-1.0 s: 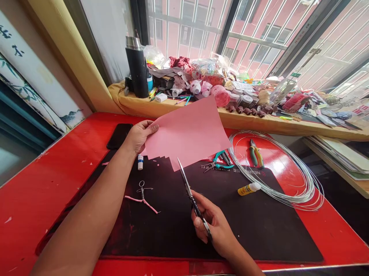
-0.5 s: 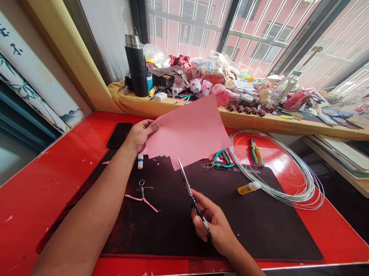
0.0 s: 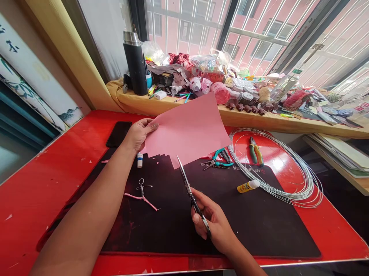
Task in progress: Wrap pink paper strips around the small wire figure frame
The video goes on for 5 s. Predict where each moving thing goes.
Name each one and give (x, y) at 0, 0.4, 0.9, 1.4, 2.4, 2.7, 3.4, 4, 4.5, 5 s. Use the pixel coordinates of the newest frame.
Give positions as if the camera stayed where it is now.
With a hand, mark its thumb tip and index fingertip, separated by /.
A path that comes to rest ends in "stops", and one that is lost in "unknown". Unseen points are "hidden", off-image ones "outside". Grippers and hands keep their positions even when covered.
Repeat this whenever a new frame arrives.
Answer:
pink paper sheet with notched edge: (187, 130) (187, 130) (187, 130) (187, 130) (191, 132) (193, 134) (176, 108) (169, 114) (172, 119) (177, 123)
metal scissors: (192, 196) (192, 196) (192, 197) (193, 198) (193, 198) (193, 198) (198, 195) (201, 192) (204, 183) (207, 178)
left hand: (162, 124)/(155, 123) (162, 125)/(155, 124) (162, 124)/(155, 124) (162, 124)/(155, 124) (165, 126)/(159, 125) (166, 126)/(161, 125) (157, 122)/(151, 120) (165, 143)/(159, 140) (167, 148)/(161, 144) (171, 151)/(166, 146)
right hand: (193, 215)/(186, 188) (193, 214)/(186, 188) (193, 214)/(186, 188) (192, 215)/(186, 188) (192, 214)/(187, 188) (192, 214)/(186, 189) (198, 212)/(190, 186) (202, 207)/(194, 181) (203, 198)/(197, 172) (204, 192)/(200, 169)

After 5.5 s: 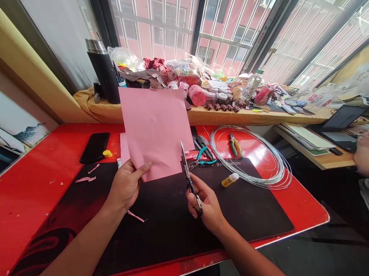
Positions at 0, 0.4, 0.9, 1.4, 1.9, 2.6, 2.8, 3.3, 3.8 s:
pink paper sheet with notched edge: (156, 133) (157, 134) (158, 135) (132, 121) (132, 126) (136, 127) (140, 130) (160, 136) (162, 136)
metal scissors: (189, 179) (189, 180) (188, 183) (183, 183) (169, 170) (157, 178) (155, 181) (160, 182) (160, 182)
left hand: (154, 161)/(149, 156) (154, 161)/(150, 155) (152, 161)/(148, 156) (134, 153)/(125, 155) (134, 152)/(129, 148) (135, 153)/(130, 149) (135, 154)/(132, 150) (147, 161)/(144, 154) (146, 161)/(143, 153)
right hand: (187, 193)/(184, 172) (187, 193)/(184, 172) (185, 195)/(183, 174) (179, 198)/(179, 178) (165, 180)/(168, 163) (155, 184)/(155, 166) (155, 178)/(156, 170) (180, 159)/(180, 161) (179, 162)/(180, 166)

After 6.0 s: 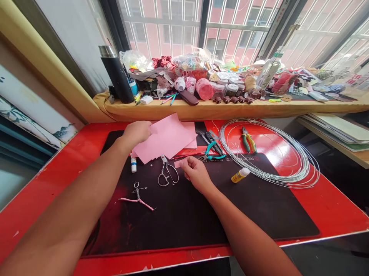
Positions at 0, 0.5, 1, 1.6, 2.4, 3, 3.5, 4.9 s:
small pink paper strip: (179, 163) (177, 164) (169, 173) (168, 170) (170, 169) (169, 170) (168, 171) (167, 174)
left hand: (151, 132)/(152, 129) (178, 165)/(177, 167) (170, 173)/(164, 178) (141, 154)/(140, 157) (141, 158)/(139, 162) (141, 159)/(139, 163) stops
right hand: (180, 161)/(186, 167) (176, 163)/(179, 169) (169, 170)/(172, 174) (172, 167)/(175, 172) (172, 166)/(177, 171) (172, 168)/(176, 172) (172, 169)/(175, 173) (172, 170)/(173, 174)

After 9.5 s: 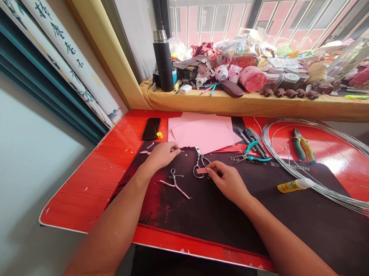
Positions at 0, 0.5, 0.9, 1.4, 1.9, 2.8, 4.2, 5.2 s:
left hand: (179, 151)/(178, 153) (180, 151)/(179, 153) (180, 151)/(179, 153) (180, 151)/(179, 153) (180, 151)/(179, 153) (180, 152)/(179, 153) (180, 151)/(180, 153) (175, 170)/(172, 170)

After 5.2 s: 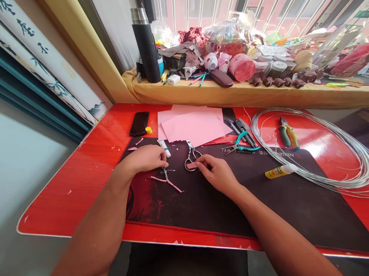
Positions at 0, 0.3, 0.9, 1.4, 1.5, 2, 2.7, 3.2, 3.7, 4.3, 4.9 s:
small pink paper strip: (192, 165) (192, 165) (192, 166) (192, 166) (192, 166) (185, 170) (177, 169) (178, 169) (179, 167) (185, 163) (188, 165)
small wire figure with pink-wrapped legs: (167, 179) (167, 179) (167, 180) (167, 181) (167, 180) (167, 182) (168, 183) (170, 182) (172, 179) (177, 174) (181, 175)
left hand: (165, 165)/(163, 165) (166, 166)/(162, 167) (168, 169)/(162, 167) (166, 168)/(163, 167) (166, 168)/(163, 166) (166, 167)/(168, 167) (172, 177)/(175, 170) (174, 171)/(172, 172) (178, 168)/(174, 170) (182, 162)/(181, 163) (184, 165)/(188, 163)
right hand: (198, 163)/(197, 166) (198, 163)/(196, 167) (197, 164)/(196, 166) (197, 164)/(196, 166) (197, 164)/(196, 166) (191, 167)/(189, 170) (183, 167)/(181, 171) (183, 167)/(181, 171) (182, 166)/(180, 171) (184, 166)/(184, 166) (184, 167)/(184, 170)

